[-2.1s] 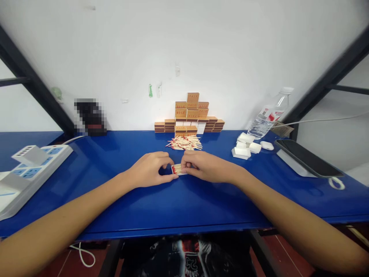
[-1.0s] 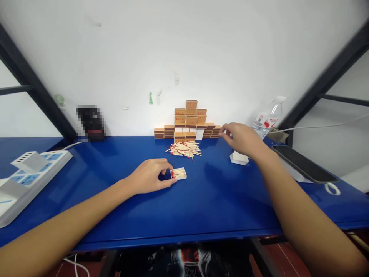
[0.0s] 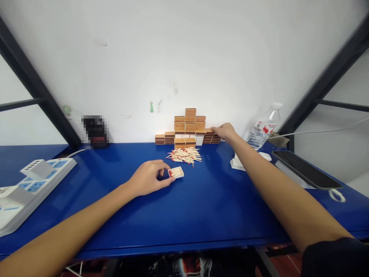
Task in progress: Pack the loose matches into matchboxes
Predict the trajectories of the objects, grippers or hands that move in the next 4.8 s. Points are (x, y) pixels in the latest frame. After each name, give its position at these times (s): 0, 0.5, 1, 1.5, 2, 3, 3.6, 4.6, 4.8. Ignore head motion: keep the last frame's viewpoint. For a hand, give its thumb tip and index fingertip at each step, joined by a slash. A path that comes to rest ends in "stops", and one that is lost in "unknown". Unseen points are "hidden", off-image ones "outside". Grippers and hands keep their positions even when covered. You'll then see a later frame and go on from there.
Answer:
white matchbox tray with matches: (176, 173) (176, 166) (177, 166) (176, 165) (176, 165) (172, 168) (170, 167) hidden hidden
brown matchbox sleeve: (209, 130) (194, 155) (189, 160) (189, 161) (189, 161) (178, 166) (176, 166) (160, 132) (160, 132)
left hand: (174, 178)/(171, 174) (173, 173)/(171, 168) (174, 174)/(172, 167) (174, 173)/(172, 164) (174, 173)/(172, 162) (176, 177)/(175, 162) (177, 173)/(177, 159) (159, 131)/(155, 132) (157, 131)/(154, 133)
right hand: (209, 128)/(214, 132) (196, 146)/(202, 155) (190, 154)/(195, 162) (192, 155)/(197, 164) (192, 154)/(197, 162) (183, 165)/(178, 163) (185, 174)/(174, 160) (193, 163)/(191, 165) (194, 163)/(191, 165)

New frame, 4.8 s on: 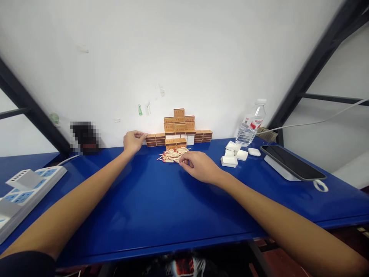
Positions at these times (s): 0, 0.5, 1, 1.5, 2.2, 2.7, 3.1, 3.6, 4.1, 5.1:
white matchbox tray: (229, 160) (230, 161) (214, 154) (173, 185) (173, 183) stops
small bunch of red-tipped matches: hidden hidden hidden hidden (191, 160) (183, 170) (175, 182) (175, 184) (174, 186) (173, 185)
left hand: (147, 134)/(145, 136) (155, 158)/(154, 160) (162, 178)/(162, 176) (171, 193)/(172, 177) (170, 189)/(170, 181) (169, 188)/(169, 180) (169, 187)/(168, 180) (170, 188)/(168, 180) stops
right hand: (183, 164)/(181, 166) (221, 161)/(219, 150) (212, 160)/(213, 155) (188, 160)/(190, 157) (192, 161)/(193, 164) unknown

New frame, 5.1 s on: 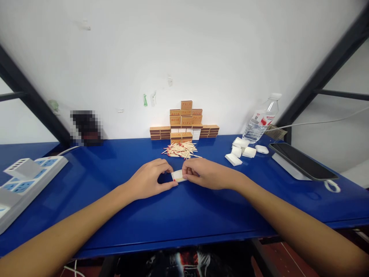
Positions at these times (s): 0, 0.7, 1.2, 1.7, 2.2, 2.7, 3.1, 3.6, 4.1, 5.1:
small bunch of red-tipped matches: hidden (194, 155) (197, 154) (199, 160) (194, 159) (180, 178) (180, 178) (180, 178) hidden hidden
small bunch of red-tipped matches: hidden hidden hidden hidden hidden hidden hidden (193, 156) (180, 173) hidden
right hand: (187, 176)/(188, 179) (198, 155)/(199, 155) (199, 154)/(202, 158) (204, 160)/(205, 161) (196, 158)/(199, 162) (189, 162)/(188, 164) (191, 159)/(190, 159) (195, 155)/(197, 158) (184, 172)/(184, 174) (189, 169)/(190, 171)

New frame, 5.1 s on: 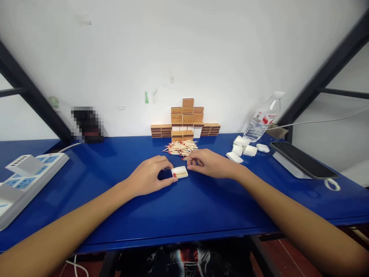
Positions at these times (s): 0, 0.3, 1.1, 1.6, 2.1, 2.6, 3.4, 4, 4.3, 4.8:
white matchbox tray: (180, 172) (180, 173) (179, 172) (179, 173) (179, 174) (180, 173) (180, 172) (180, 165) (179, 169) (180, 173)
small bunch of red-tipped matches: hidden (187, 159) (188, 160) (180, 174) (179, 174) hidden hidden hidden hidden hidden
small bunch of red-tipped matches: hidden hidden hidden hidden hidden (190, 163) (182, 162) (179, 162) hidden hidden
left hand: (176, 179)/(173, 172) (177, 179)/(174, 173) (176, 178)/(173, 171) (178, 179)/(174, 173) (177, 180)/(174, 174) (177, 179)/(175, 172) (176, 178)/(173, 171) (176, 171)/(173, 164) (176, 174)/(173, 168) (177, 179)/(174, 172)
right hand: (190, 167)/(191, 169) (190, 159)/(194, 159) (192, 159)/(196, 162) (184, 173)/(183, 171) (181, 173)/(181, 175) (192, 162)/(192, 162) (185, 162)/(182, 163) (180, 159)/(183, 159) (189, 155)/(191, 157) (194, 162)/(195, 165)

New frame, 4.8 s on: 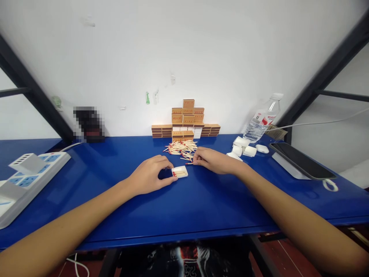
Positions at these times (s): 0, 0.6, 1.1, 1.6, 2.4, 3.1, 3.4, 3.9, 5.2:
small bunch of red-tipped matches: (190, 164) (179, 172) hidden hidden hidden hidden hidden hidden hidden
small bunch of red-tipped matches: hidden hidden hidden (188, 158) (181, 169) hidden hidden hidden hidden
small bunch of red-tipped matches: hidden hidden hidden hidden hidden (196, 156) (180, 169) (179, 171) (179, 172)
right hand: (194, 162)/(195, 164) (183, 170)/(183, 171) (194, 157)/(187, 158) (193, 157)/(192, 160) (187, 164)/(188, 167) (197, 155)/(200, 157) (185, 167)/(186, 169) (183, 174)/(188, 174) (181, 172)/(179, 170)

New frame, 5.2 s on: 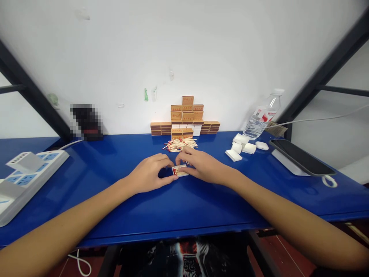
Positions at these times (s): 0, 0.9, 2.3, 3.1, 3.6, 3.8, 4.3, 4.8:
white matchbox tray: (180, 171) (179, 171) (182, 173) (181, 171) (181, 169) (180, 163) (178, 162) (176, 162)
small bunch of red-tipped matches: hidden hidden (184, 154) (185, 152) (188, 148) (185, 144) (178, 160) hidden
left hand: (177, 177)/(174, 170) (177, 177)/(174, 170) (178, 179)/(177, 172) (177, 178)/(176, 170) (177, 175)/(176, 168) (177, 170)/(174, 166) (174, 168)/(171, 163) (173, 169)/(171, 164)
right hand: (181, 169)/(178, 168) (182, 170)/(180, 170) (184, 156)/(191, 158) (184, 155)/(186, 155) (190, 149)/(189, 150) (191, 145)/(187, 146) (180, 158)/(182, 159) (187, 154)/(189, 155)

